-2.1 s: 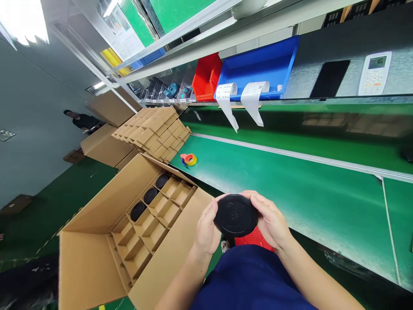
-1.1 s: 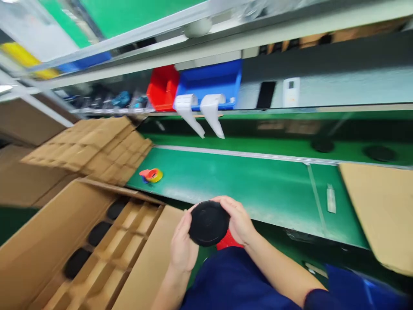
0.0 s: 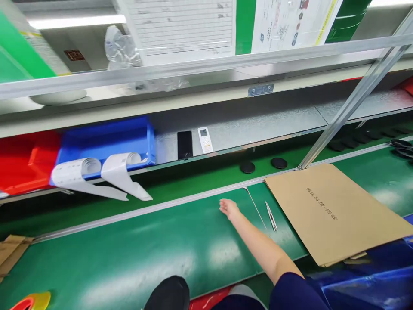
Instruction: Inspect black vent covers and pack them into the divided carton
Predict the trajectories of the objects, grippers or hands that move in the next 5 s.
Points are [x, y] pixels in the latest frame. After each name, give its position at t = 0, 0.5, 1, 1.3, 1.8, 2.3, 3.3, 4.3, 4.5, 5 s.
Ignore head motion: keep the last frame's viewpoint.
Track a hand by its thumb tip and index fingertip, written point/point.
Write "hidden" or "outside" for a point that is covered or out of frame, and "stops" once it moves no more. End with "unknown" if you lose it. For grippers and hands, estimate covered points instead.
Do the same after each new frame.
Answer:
black round vent cover: hidden hidden [193, 222] [190, 223] [172, 241] [171, 238] [177, 241] [174, 248] stops
black round vent cover: [247, 167] [246, 166] [236, 174] [229, 190] [219, 206] [217, 204] [219, 203] [217, 205] stops
right hand: [222, 196]/[221, 199] [250, 167]/[249, 169] [241, 182]/[242, 186] [236, 201]/[235, 200] [226, 223]/[226, 221] [225, 222]/[225, 221] [225, 219]/[225, 218] [224, 224]/[224, 221] [223, 224]/[223, 220] [223, 223]/[221, 218]

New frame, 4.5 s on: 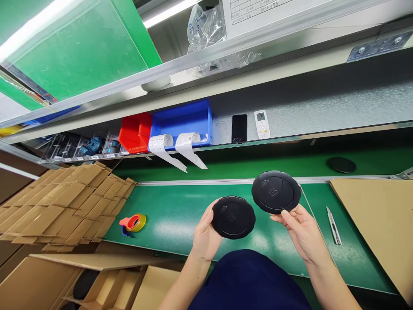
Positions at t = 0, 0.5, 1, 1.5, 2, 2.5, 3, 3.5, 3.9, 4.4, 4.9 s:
black round vent cover: [276, 192] [275, 192] [274, 193] [275, 192] [277, 191] [274, 190] [272, 191] [271, 189] [271, 193] [276, 198] [286, 203]
left hand: [211, 209]/[219, 201] [211, 209]/[219, 202] [211, 208]/[218, 202] [211, 209]/[218, 201] [213, 210]/[219, 202] [211, 214]/[216, 204] [212, 215]/[217, 206] [214, 216]/[220, 207] [213, 218]/[218, 208] [214, 211]/[220, 203] [217, 211]/[221, 200]
right hand: [284, 211]/[280, 208] [283, 210]/[278, 205] [283, 211]/[279, 202] [284, 211]/[279, 202] [285, 210]/[282, 204] [285, 209]/[280, 206] [284, 207]/[278, 203] [277, 203]/[280, 207] [276, 206]/[281, 211] [280, 210]/[284, 215] [285, 210]/[292, 219]

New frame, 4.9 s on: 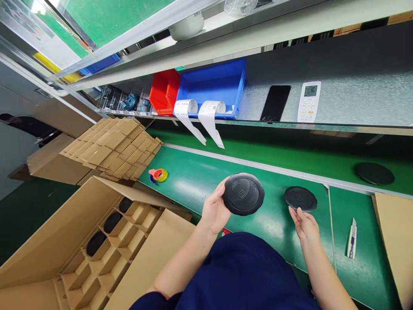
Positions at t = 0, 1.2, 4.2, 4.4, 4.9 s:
black round vent cover: [243, 194] [255, 208] [238, 305] outside outside
black round vent cover: [301, 199] [309, 220] stops
left hand: [225, 186]/[231, 178] [236, 197]/[243, 192] [245, 271]/[254, 259] [228, 287]/[243, 280] outside
right hand: [297, 205]/[301, 215] [276, 189]/[262, 194] [256, 303]/[251, 306] outside/[256, 305] outside

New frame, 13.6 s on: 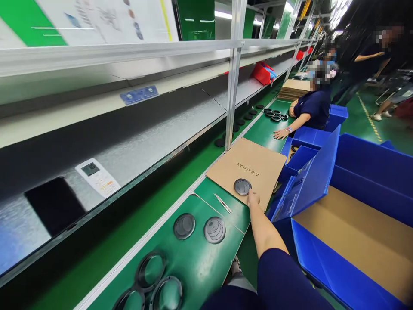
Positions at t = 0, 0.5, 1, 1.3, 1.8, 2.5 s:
black round vent cover: hidden [218, 180] [175, 241] [185, 266] [193, 282] outside

